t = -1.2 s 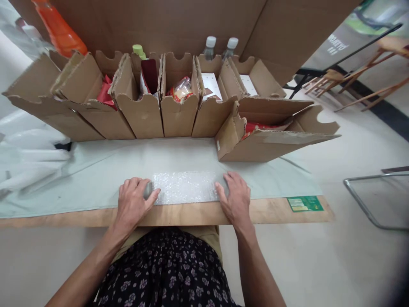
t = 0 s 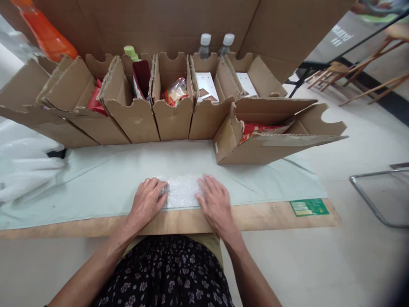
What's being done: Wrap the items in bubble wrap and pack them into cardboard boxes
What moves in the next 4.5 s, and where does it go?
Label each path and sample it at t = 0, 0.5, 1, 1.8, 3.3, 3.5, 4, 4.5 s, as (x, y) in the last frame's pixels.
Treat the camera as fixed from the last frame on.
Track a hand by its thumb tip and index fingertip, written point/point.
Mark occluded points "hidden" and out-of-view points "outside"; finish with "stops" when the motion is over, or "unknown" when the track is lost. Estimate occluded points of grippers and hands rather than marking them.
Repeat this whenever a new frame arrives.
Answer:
bubble wrap sheet: (183, 191) (182, 190) (178, 200) (177, 189) (175, 197) (172, 193) (201, 220) outside
cardboard box with red snack packets: (270, 134) (270, 134) (270, 134) (270, 134) (270, 134) (270, 134) (270, 134) (279, 135)
left hand: (163, 191)/(167, 187) (153, 193)/(151, 194) (169, 168)/(175, 153) (163, 206)/(167, 197) (165, 196)/(169, 187) (160, 199)/(156, 184) (191, 219)/(192, 191) (249, 157)/(263, 153)
right hand: (197, 194)/(195, 182) (208, 182)/(207, 180) (187, 234)/(189, 207) (198, 223)/(199, 207) (183, 208)/(178, 198) (184, 201)/(177, 194) (199, 223)/(196, 213) outside

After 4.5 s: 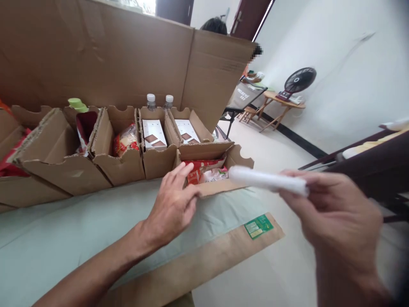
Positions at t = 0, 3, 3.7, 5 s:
bubble wrap sheet: (268, 180) (233, 201) (232, 164) hidden
cardboard box with red snack packets: (212, 171) (228, 188) (228, 158) (209, 136)
cardboard box with white carton: (190, 130) (190, 130) (190, 130) (226, 207)
left hand: (190, 197)/(199, 192) (229, 290)/(232, 238) (174, 226)/(183, 218) (167, 214)/(153, 189)
right hand: (275, 187)/(282, 181) (248, 196)/(243, 181) (227, 181)/(227, 173) (261, 249)/(255, 236)

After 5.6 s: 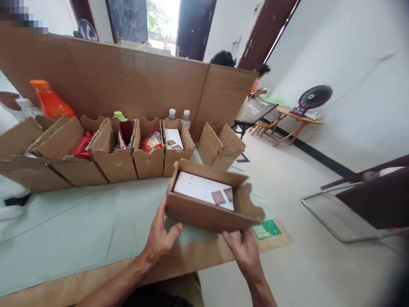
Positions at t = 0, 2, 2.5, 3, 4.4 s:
cardboard box with white carton: (210, 198) (161, 170) stops
bubble wrap sheet: hidden hidden hidden (71, 239) (152, 226)
left hand: (178, 220)/(168, 195) outside/(110, 275) outside (30, 265)/(61, 258) (130, 242)/(135, 221)

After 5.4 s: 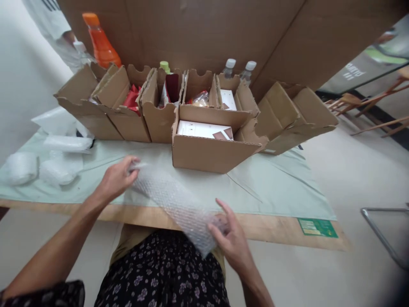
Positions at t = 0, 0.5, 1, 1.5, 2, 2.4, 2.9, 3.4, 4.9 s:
bubble wrap sheet: (176, 203) (160, 199) (156, 176) (154, 183) (156, 185) (158, 188) (151, 199) (169, 202) (239, 134)
left hand: (136, 169)/(140, 163) (149, 213)/(158, 195) (147, 197)/(146, 177) (150, 213)/(154, 202) (148, 203)/(149, 191) (150, 194)/(152, 186) (146, 207)/(146, 194) (165, 201)/(167, 197) (170, 178)/(160, 153)
right hand: (210, 220)/(214, 198) (179, 220)/(170, 219) (178, 209)/(170, 197) (169, 204)/(162, 205) (168, 210)/(160, 205) (168, 204)/(164, 193) (162, 204)/(159, 198) (177, 208)/(178, 200) (262, 154)/(264, 144)

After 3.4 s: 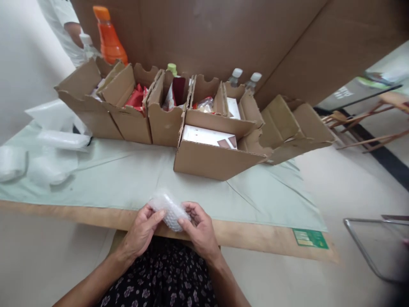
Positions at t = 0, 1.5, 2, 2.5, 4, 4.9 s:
cardboard box with white carton: (216, 147) (216, 147) (198, 179) (198, 188) (264, 195) (288, 190)
bubble wrap sheet: (169, 210) (244, 144) (236, 176) (239, 187) (296, 192) (299, 213)
left hand: (166, 209)/(166, 203) (172, 184)/(163, 157) (166, 208)/(159, 181) (164, 220)/(157, 189) (219, 234)/(214, 193) (256, 196)/(244, 172)
right hand: (177, 217)/(178, 207) (266, 166)/(268, 156) (224, 201)/(231, 181) (226, 220)/(236, 201) (282, 218)/(291, 204) (278, 224)/(280, 210)

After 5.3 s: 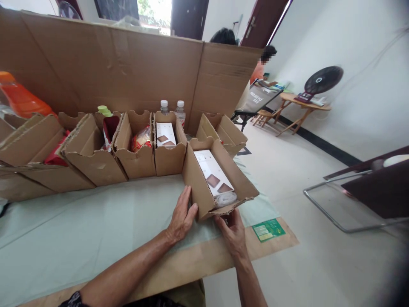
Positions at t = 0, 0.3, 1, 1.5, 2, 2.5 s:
cardboard box with white carton: (216, 179) (211, 169) (201, 143) (196, 139) stops
bubble wrap sheet: (225, 199) (218, 186) hidden hidden hidden hidden
cardboard box with white carton: (169, 142) (169, 142) (169, 142) (169, 142) (167, 150) (203, 207)
left hand: (196, 204)/(191, 187) (193, 202)/(189, 186) (194, 202)/(190, 188) (195, 202)/(193, 189) (180, 222)/(177, 199) (153, 226)/(138, 198)
right hand: (216, 213)/(220, 206) (209, 200)/(215, 196) (197, 167)/(203, 169) (190, 164)/(191, 154) (176, 161)/(172, 159) (264, 261)/(291, 231)

